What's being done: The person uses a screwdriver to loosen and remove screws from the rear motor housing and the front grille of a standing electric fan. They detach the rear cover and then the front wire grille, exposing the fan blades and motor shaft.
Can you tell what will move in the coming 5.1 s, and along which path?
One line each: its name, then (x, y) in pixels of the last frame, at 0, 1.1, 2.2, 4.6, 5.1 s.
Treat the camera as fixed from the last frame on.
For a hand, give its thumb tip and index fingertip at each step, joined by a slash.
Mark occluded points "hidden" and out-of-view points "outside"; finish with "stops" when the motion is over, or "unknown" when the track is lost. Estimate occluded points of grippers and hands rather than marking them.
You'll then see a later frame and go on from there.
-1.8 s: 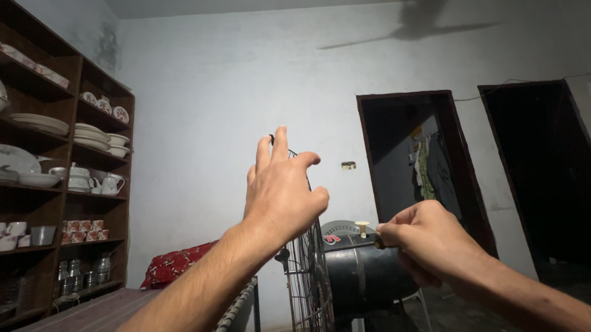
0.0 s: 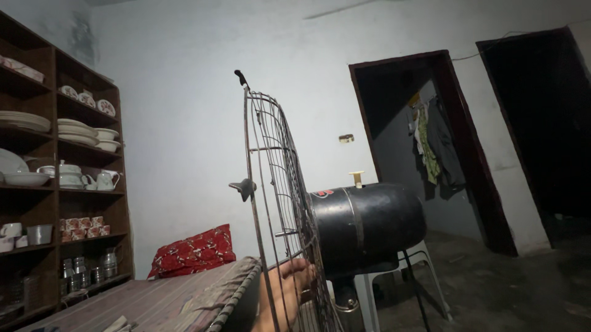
black standing fan with wire grille: (307, 235) (311, 233) stops

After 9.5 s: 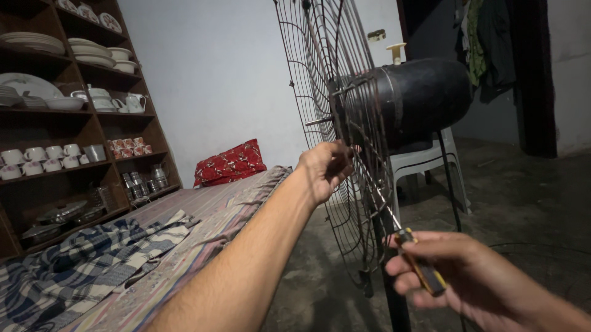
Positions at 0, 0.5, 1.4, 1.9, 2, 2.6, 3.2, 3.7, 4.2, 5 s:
yellow and black screwdriver: (400, 231) (390, 237) (387, 237) (391, 234) (389, 235) (435, 217) (415, 98) (398, 120) (393, 129) (402, 155)
right hand: (409, 245)/(394, 252) (395, 261)/(389, 264) (390, 247)/(383, 264) (390, 257)/(390, 265) (392, 252)/(388, 262) (430, 237)/(430, 225) (387, 117)/(394, 98) (377, 132)/(387, 113) (385, 144)/(394, 125) (386, 160)/(394, 143)

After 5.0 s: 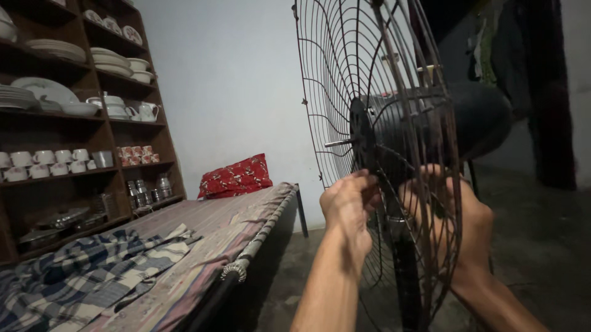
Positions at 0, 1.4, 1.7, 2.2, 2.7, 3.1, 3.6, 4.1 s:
yellow and black screwdriver: (427, 192) (427, 259) (433, 253) (438, 257) (429, 263) (423, 260) (419, 264) (417, 268)
right hand: (410, 196)/(418, 178) (446, 267)/(419, 260) (445, 271)/(432, 262) (451, 273)/(438, 258) (450, 268)/(424, 270) (435, 277)/(421, 269) (434, 295)/(431, 281) (428, 297)/(423, 288)

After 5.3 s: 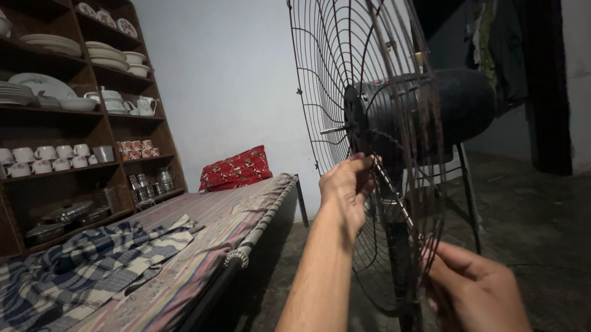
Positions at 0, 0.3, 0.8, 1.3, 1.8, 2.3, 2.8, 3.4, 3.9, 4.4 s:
right hand: (428, 258)/(421, 250) (429, 255)/(422, 247) (425, 245)/(417, 238) (423, 249)/(412, 252) (427, 248)/(413, 253) (431, 258)/(424, 243) (434, 264)/(420, 252) (438, 251)/(424, 238) (434, 252)/(421, 241) (434, 247)/(422, 253)

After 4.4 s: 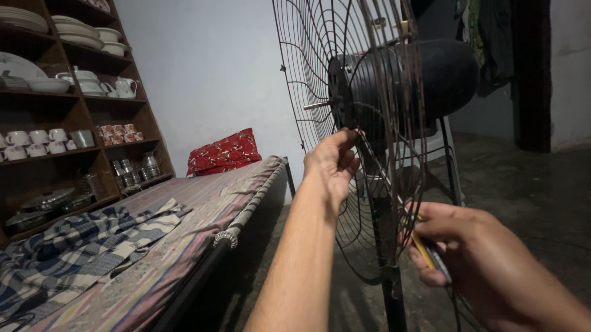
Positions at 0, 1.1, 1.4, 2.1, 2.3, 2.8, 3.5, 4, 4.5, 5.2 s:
yellow and black screwdriver: (407, 214) (412, 215) (415, 213) (411, 213) (407, 217) (415, 212) (405, 220) (400, 222) (411, 220) (400, 165)
left hand: (348, 131)/(349, 131) (350, 132)/(352, 132) (347, 131)/(352, 132) (349, 132)/(352, 133) (348, 131)/(352, 131) (351, 131)/(355, 132) (347, 134)/(350, 128) (347, 133)/(351, 130) (348, 134)/(347, 130) (362, 150)/(353, 125)
right hand: (417, 219)/(405, 225) (429, 229)/(416, 235) (421, 229)/(416, 224) (420, 223)/(410, 213) (426, 221)/(405, 223) (421, 222)/(414, 217) (418, 227)/(404, 232) (415, 236)/(400, 233) (427, 229)/(416, 230) (415, 154)/(408, 166)

